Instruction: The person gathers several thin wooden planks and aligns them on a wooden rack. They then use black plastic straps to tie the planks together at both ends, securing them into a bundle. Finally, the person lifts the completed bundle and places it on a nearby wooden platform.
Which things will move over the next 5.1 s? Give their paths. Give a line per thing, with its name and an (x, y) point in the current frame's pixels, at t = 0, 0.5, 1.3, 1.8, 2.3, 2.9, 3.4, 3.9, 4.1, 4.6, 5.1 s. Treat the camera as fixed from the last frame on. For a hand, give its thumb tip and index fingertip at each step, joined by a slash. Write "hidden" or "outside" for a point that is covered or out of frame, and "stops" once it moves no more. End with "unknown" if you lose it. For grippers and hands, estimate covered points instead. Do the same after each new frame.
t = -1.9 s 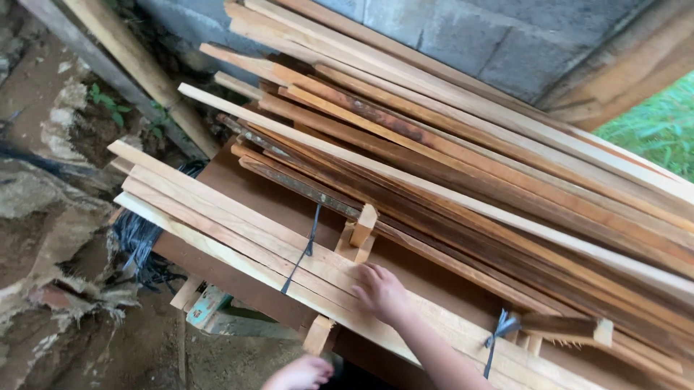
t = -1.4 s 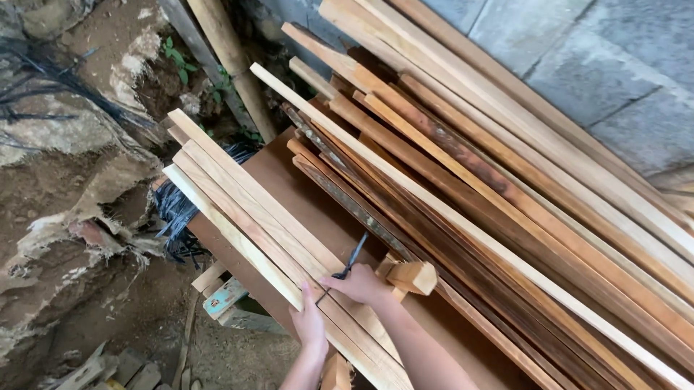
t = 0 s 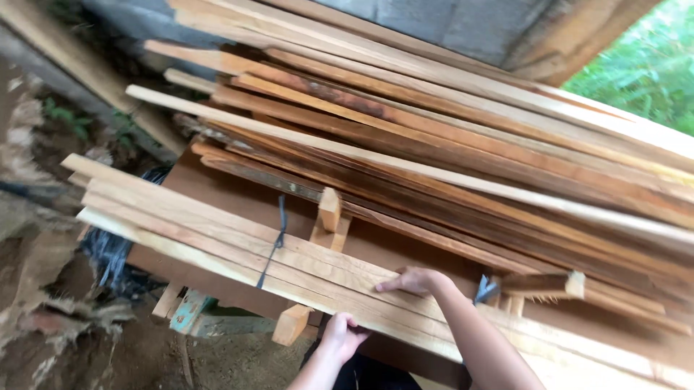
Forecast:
bundle of wooden planks tied with black straps: (367, 298) (368, 291) (366, 314) (379, 315) (389, 322) (389, 328) (389, 328) (393, 330) (398, 334) (391, 330) (383, 325)
left hand: (351, 325)/(360, 313) (355, 324)/(361, 310) (407, 348)/(405, 293) (384, 331)/(404, 297) (383, 331)/(399, 296) (554, 353)/(511, 343) (564, 368)/(513, 351) (551, 367)/(530, 355) (503, 352)/(500, 334) (454, 341)/(444, 322) (412, 348)/(442, 316)
right hand: (378, 291)/(397, 276) (379, 309)/(412, 277) (399, 328)/(409, 298) (428, 350)/(450, 321) (427, 352)/(450, 318) (528, 372)/(491, 351) (523, 363)/(481, 348) (501, 373)/(471, 371) (489, 385)/outside (444, 361)/(463, 327) (449, 369)/(469, 347)

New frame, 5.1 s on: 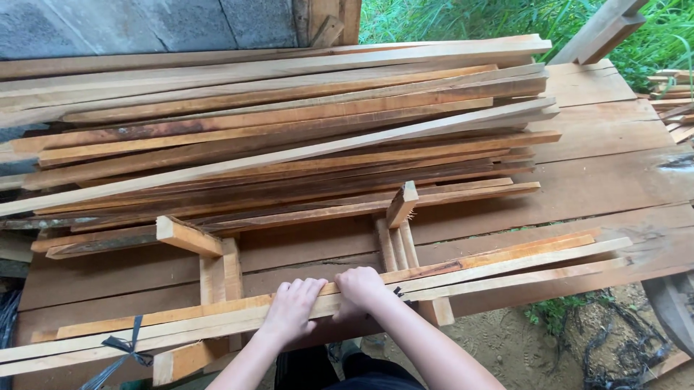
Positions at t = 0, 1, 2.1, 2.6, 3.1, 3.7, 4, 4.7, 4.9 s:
bundle of wooden planks tied with black straps: (266, 314) (248, 321) (224, 335) (271, 327) (271, 329) (266, 325) (266, 302) (273, 301) (268, 305)
left hand: (311, 320)/(321, 278) (42, 369)/outside (92, 375)/(132, 353) (284, 366)/(287, 363) (285, 331)/(293, 336) (285, 328)/(298, 336) (272, 300)/(295, 315) (300, 332)/(304, 350) (307, 328)/(307, 347)
right hand: (339, 319)/(351, 291) (151, 325)/(170, 307) (122, 315)/(143, 313) (277, 269)/(289, 277) (281, 285)/(303, 303) (270, 286)/(299, 304) (272, 277)/(307, 278) (278, 273)/(311, 269) (274, 273)/(310, 271)

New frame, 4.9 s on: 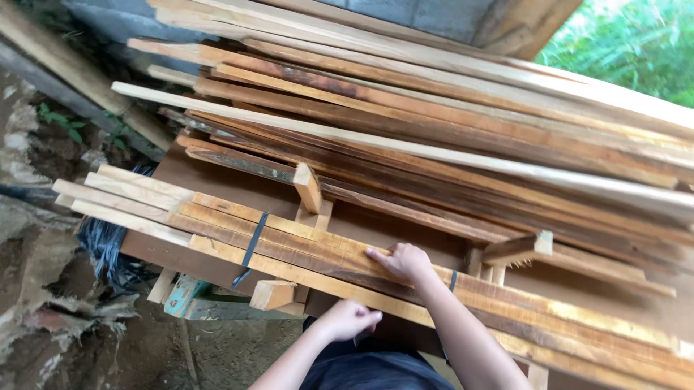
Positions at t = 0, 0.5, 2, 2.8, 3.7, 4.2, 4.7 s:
bundle of wooden planks tied with black straps: (345, 274) (349, 268) (354, 274) (349, 275) (342, 278) (342, 278) (316, 273)
left hand: (379, 316)/(370, 331) (407, 311)/(404, 258) (407, 330)/(437, 274) (400, 328)/(420, 280) (351, 305)/(361, 274) (349, 309)/(361, 272) (309, 324)/(333, 319)
right hand: (367, 251)/(395, 264) (441, 315)/(427, 318) (494, 323)/(456, 311) (443, 324)/(419, 331) (356, 265)/(379, 268) (357, 266)/(377, 259) (264, 245)/(275, 220)

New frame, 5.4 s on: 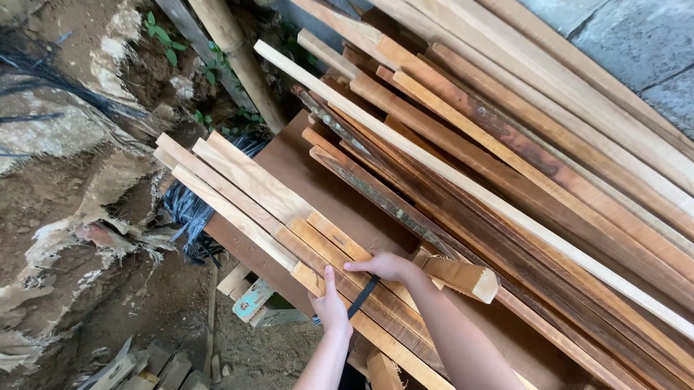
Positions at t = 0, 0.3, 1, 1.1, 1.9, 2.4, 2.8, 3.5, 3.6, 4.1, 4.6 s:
bundle of wooden planks tied with black straps: (418, 347) (414, 348) (443, 360) (443, 360) (471, 371) outside outside outside outside outside outside
left hand: (327, 270)/(322, 278) (327, 273)/(321, 282) (332, 375)/(334, 371) outside outside/(446, 383) outside outside/(493, 385) outside/(489, 384) outside/(487, 385) outside/(487, 381) outside/(487, 378)
right hand: (347, 269)/(365, 265) (346, 270)/(360, 269) (524, 362)/(517, 358) (529, 369)/(524, 358) outside outside outside outside outside outside outside

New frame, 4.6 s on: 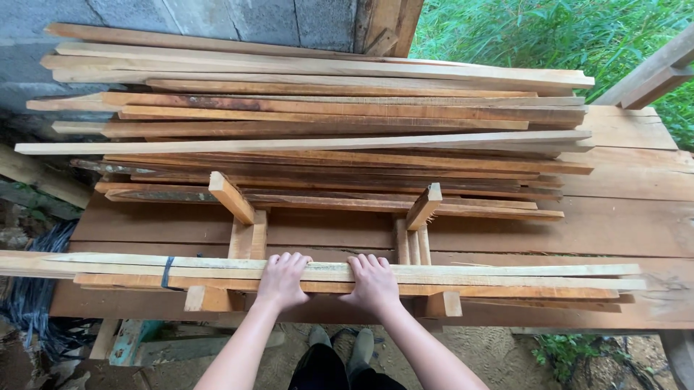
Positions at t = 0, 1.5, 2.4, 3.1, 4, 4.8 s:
bundle of wooden planks tied with black straps: (282, 276) (273, 277) (286, 287) (276, 282) (276, 288) (233, 306)
left hand: (300, 293)/(307, 261) (328, 280)/(314, 263) (437, 275)/(419, 283) (319, 306)/(323, 260) (289, 281)/(287, 263) (102, 296)/(135, 299)
right hand: (342, 298)/(351, 260) (368, 292)/(369, 294) (422, 280)/(405, 282) (346, 266)/(360, 252) (277, 261)/(284, 259) (112, 276)/(141, 282)

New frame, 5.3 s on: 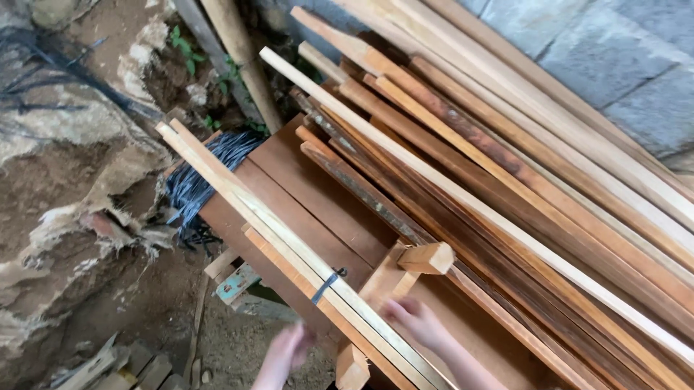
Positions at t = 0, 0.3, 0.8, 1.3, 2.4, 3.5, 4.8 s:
bundle of wooden planks tied with black straps: (390, 352) (390, 352) (415, 345) (427, 351) (410, 352) (428, 365) (431, 375)
right hand: (388, 305)/(386, 315) (434, 332)/(428, 353) (449, 337)/(449, 346) (453, 351)/(474, 370) outside outside (368, 317)/(384, 294)

